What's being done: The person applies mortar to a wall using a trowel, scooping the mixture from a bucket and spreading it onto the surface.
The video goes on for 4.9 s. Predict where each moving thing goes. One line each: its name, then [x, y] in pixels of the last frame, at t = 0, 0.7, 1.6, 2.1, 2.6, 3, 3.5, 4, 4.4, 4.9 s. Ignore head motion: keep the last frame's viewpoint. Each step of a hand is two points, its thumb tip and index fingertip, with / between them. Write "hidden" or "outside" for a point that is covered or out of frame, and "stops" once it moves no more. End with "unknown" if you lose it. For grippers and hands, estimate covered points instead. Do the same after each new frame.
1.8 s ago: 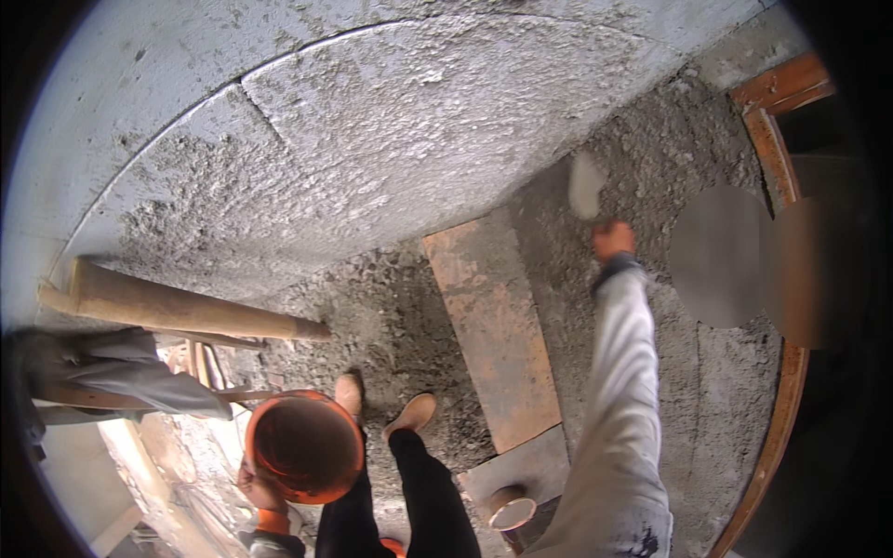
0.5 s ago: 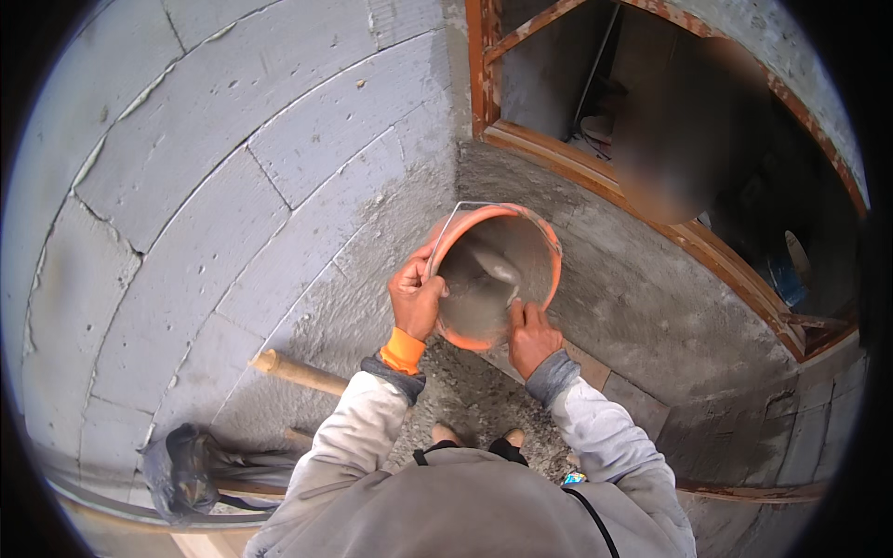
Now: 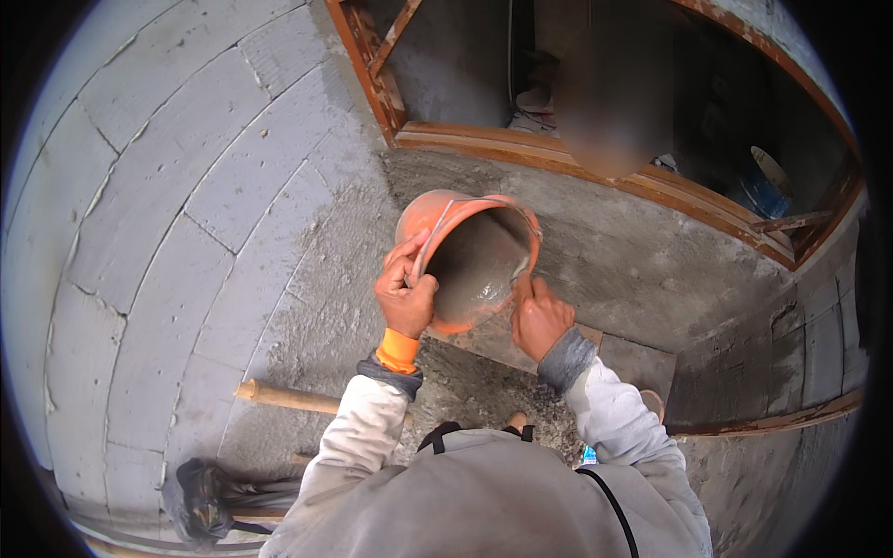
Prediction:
steel trowel with wooden handle: [518, 273] [458, 301] [509, 214] outside hidden hidden hidden outside [649, 521] [660, 428]
bright orange plastic bucket: [469, 261] [459, 278] [379, 472] [433, 356] [577, 376] [648, 441] [690, 477] [711, 460] [687, 471] [687, 471]
left hand: [427, 279]/[421, 282] [410, 288]/[410, 296] [358, 476]/[352, 476] [424, 360]/[416, 365] [570, 368]/[564, 373] [654, 431]/[647, 431] [697, 470]/[692, 470] [702, 468]/[695, 461] [615, 477]/[611, 468] [552, 503]/[547, 499]
right hand: [525, 311]/[527, 291] [502, 342]/[482, 332] [533, 236]/[538, 228] [597, 553]/[600, 554] outside outside outside outside [663, 545]/[663, 549] [654, 458]/[656, 454]

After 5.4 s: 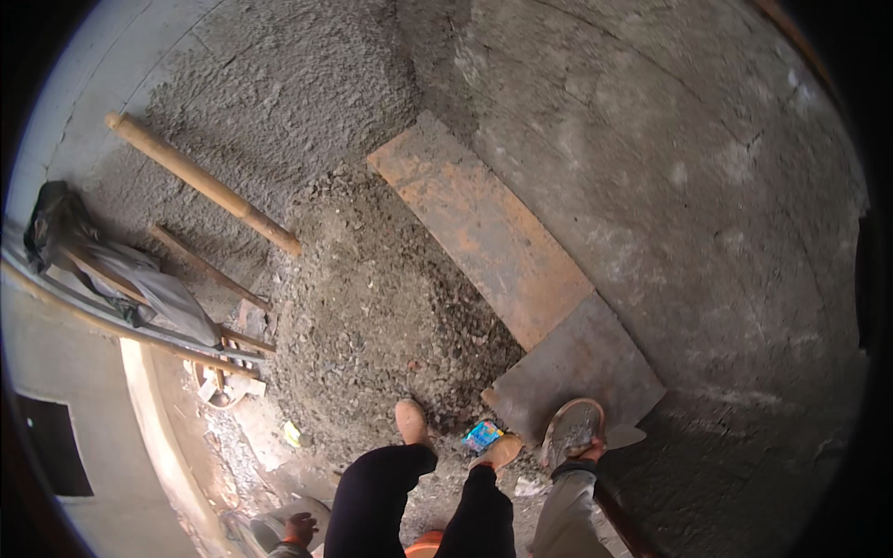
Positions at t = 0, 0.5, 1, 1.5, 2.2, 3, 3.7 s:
steel trowel with wooden handle: [614, 438] [492, 391] [381, 242] [424, 263] [391, 268] [414, 304] [386, 255]
faded mortar-stained orange bucket: [573, 431] [457, 357] [351, 260] [350, 268] [361, 272] [366, 266] [373, 252]
left hand: [320, 502]/[320, 495] [388, 399]/[378, 372] [392, 308]/[389, 311] [353, 288]/[357, 290] [355, 285]/[357, 283] [366, 302]/[369, 298] [357, 333]/[366, 337]
right hand: [611, 445]/[610, 437] [502, 364]/[500, 366] [373, 281]/[377, 282] [445, 296]/[449, 281] [410, 294]/[418, 280] [425, 322]/[438, 314] [423, 252]/[424, 256]

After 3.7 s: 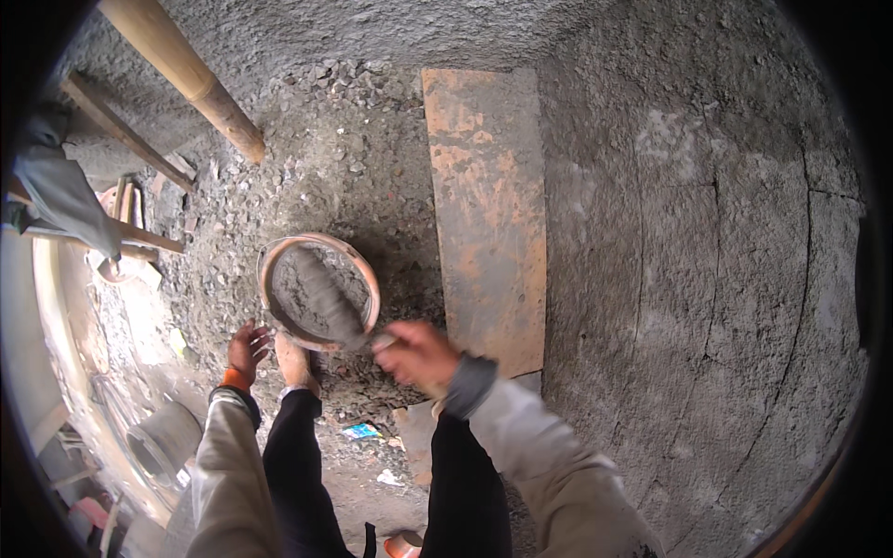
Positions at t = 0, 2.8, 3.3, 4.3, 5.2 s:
steel trowel with wooden handle: [338, 307] [323, 376] [589, 320] [314, 364] [430, 375]
faded mortar-stained orange bucket: [320, 292] [310, 300] [316, 301] [349, 297] [417, 397]
left hand: [252, 320]/[260, 316] [275, 326]/[276, 314] [286, 325]/[285, 317] [313, 324]/[310, 310] [374, 408]/[372, 389]
right hand: [396, 343]/[391, 334] [385, 416]/[383, 394] [613, 386]/[612, 365] [378, 402]/[379, 379] [470, 424]/[469, 398]

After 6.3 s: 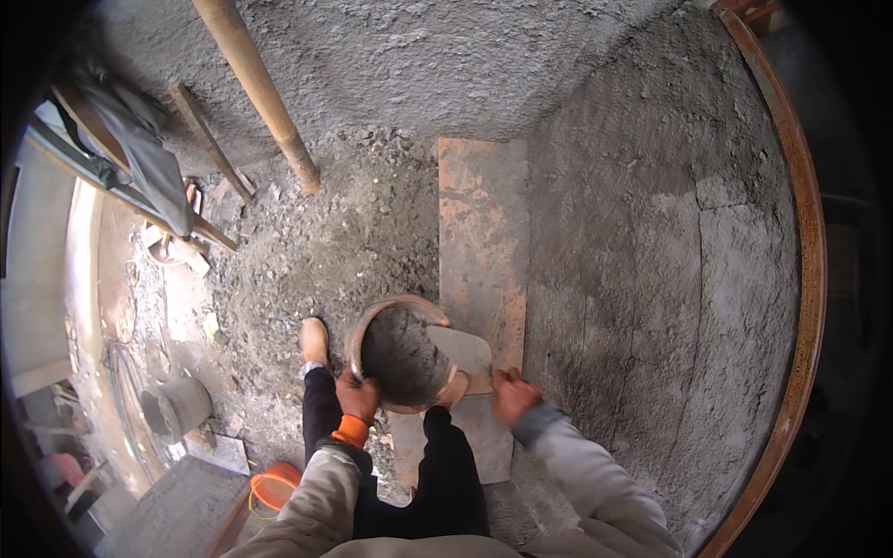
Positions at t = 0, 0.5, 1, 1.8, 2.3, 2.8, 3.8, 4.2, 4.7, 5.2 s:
steel trowel with wooden handle: [465, 354] [418, 358] [694, 252] [421, 370] [539, 287] [471, 401] [704, 321] [499, 440] [479, 460] [724, 389]
faded mortar-stained orange bucket: [405, 353] [406, 352] [357, 363] [396, 372] [360, 390] [424, 404] [351, 391] [443, 447] [460, 458] [415, 455]
left hand: [371, 379]/[371, 362] [369, 384]/[370, 371] [318, 396]/[315, 383] [340, 394]/[345, 368] [321, 421]/[318, 406] [374, 429]/[377, 410] [300, 426]/[295, 407] [387, 462]/[391, 440] [403, 477]/[408, 458] [364, 479]/[364, 461]
right hand: [495, 399]/[497, 374] [446, 407]/[455, 389] [679, 296]/[682, 293] [440, 436]/[456, 419] [577, 365]/[568, 354] [493, 446]/[499, 428] [706, 329]/[695, 324] [516, 490]/[526, 469] [495, 498]/[506, 479] [653, 473]/[654, 456]

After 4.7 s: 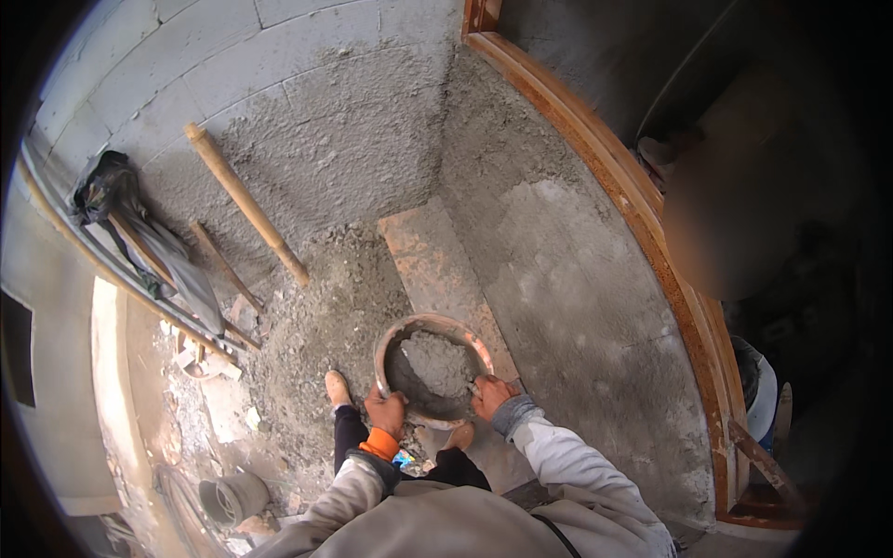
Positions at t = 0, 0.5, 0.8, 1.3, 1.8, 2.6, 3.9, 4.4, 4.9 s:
steel trowel with wooden handle: [446, 367] [547, 221] [528, 387] [435, 391] [400, 402] [489, 413] [598, 311] [464, 381] [452, 396]
faded mortar-stained orange bucket: [434, 370] [406, 383] [413, 386] [429, 377] [402, 385] [480, 414] [372, 385] [453, 390] [446, 380]
left hand: [401, 396]/[398, 379] [377, 412]/[373, 395] [383, 410]/[381, 393] [390, 393]/[390, 369] [371, 413]/[365, 394] [446, 430]/[445, 407] [342, 412]/[338, 398] [425, 406]/[414, 376] [413, 408]/[404, 376]
right hand: [474, 396]/[479, 381] [551, 301]/[552, 296] [543, 428]/[548, 413] [447, 424]/[455, 409] [456, 429]/[456, 407] [505, 452]/[506, 435] [590, 341]/[589, 342] [490, 412]/[497, 395] [467, 419]/[470, 404]

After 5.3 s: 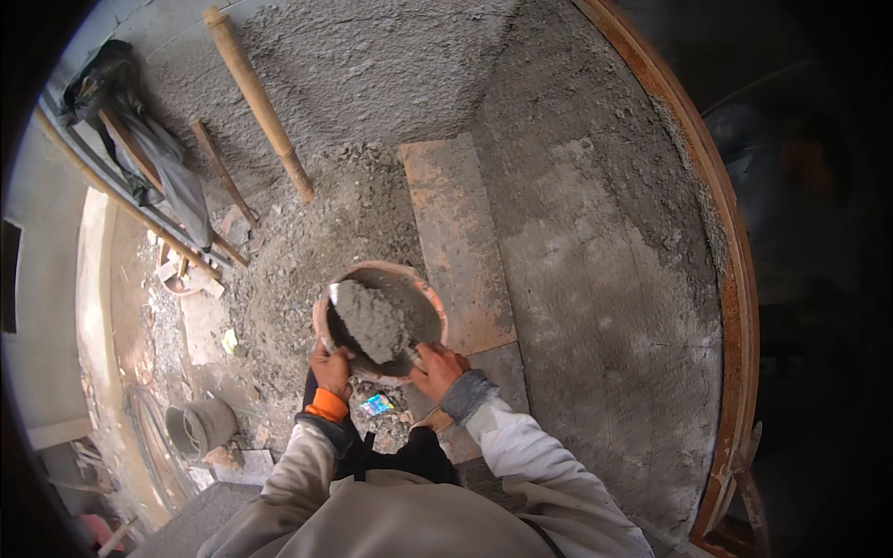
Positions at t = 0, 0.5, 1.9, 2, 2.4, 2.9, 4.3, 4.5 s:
steel trowel with wooden handle: [380, 326] [617, 212] [378, 356] [421, 326] [526, 336] [507, 329] [514, 300] [472, 305]
faded mortar-stained orange bucket: [381, 321] [329, 307] [370, 338] [367, 333] [406, 322] [475, 323] [379, 310] [441, 304]
left hand: [347, 352]/[343, 334] [294, 336]/[292, 320] [336, 369]/[334, 351] [335, 355]/[329, 338] [376, 323]/[363, 306] [453, 359]/[453, 351] [352, 324]/[343, 319] [418, 316]/[409, 313]
right hand: [416, 368]/[422, 351] [623, 259]/[633, 249] [423, 388]/[423, 369] [466, 356]/[462, 354] [557, 385]/[557, 369] [506, 367]/[509, 351] [542, 349]/[545, 334] [478, 354]/[482, 337]

